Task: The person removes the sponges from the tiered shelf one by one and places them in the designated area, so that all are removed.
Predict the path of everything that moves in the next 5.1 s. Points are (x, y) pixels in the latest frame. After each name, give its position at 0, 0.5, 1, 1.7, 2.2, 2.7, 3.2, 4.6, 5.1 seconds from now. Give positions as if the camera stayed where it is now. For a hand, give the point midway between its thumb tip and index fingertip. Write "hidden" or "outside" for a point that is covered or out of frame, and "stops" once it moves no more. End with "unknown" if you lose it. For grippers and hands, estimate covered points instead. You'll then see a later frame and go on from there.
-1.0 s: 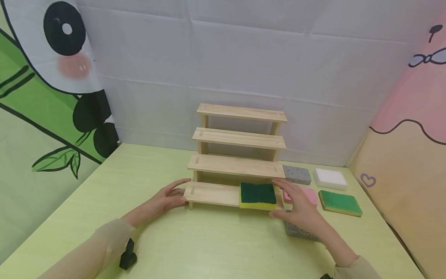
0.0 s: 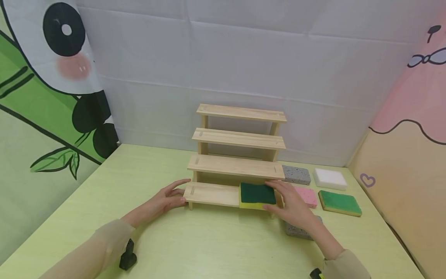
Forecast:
yellow sponge with dark green scouring top: (258, 195) (257, 195) (257, 196) (258, 198) (260, 197) (263, 196) (268, 197) (319, 206) (335, 211)
right hand: (258, 193) (257, 194) (256, 195) (258, 198) (260, 195) (263, 194) (268, 195) (319, 206) (335, 210)

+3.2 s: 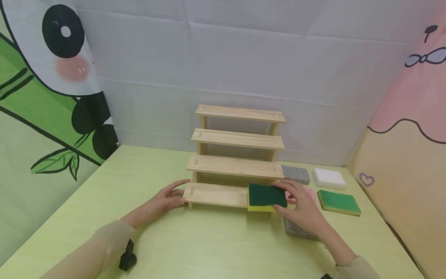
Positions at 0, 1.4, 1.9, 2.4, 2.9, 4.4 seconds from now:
yellow sponge with dark green scouring top: (267, 197) (318, 205) (334, 210) (343, 217) (349, 223) (351, 231)
right hand: (267, 195) (318, 205) (334, 209) (344, 216) (350, 223) (351, 228)

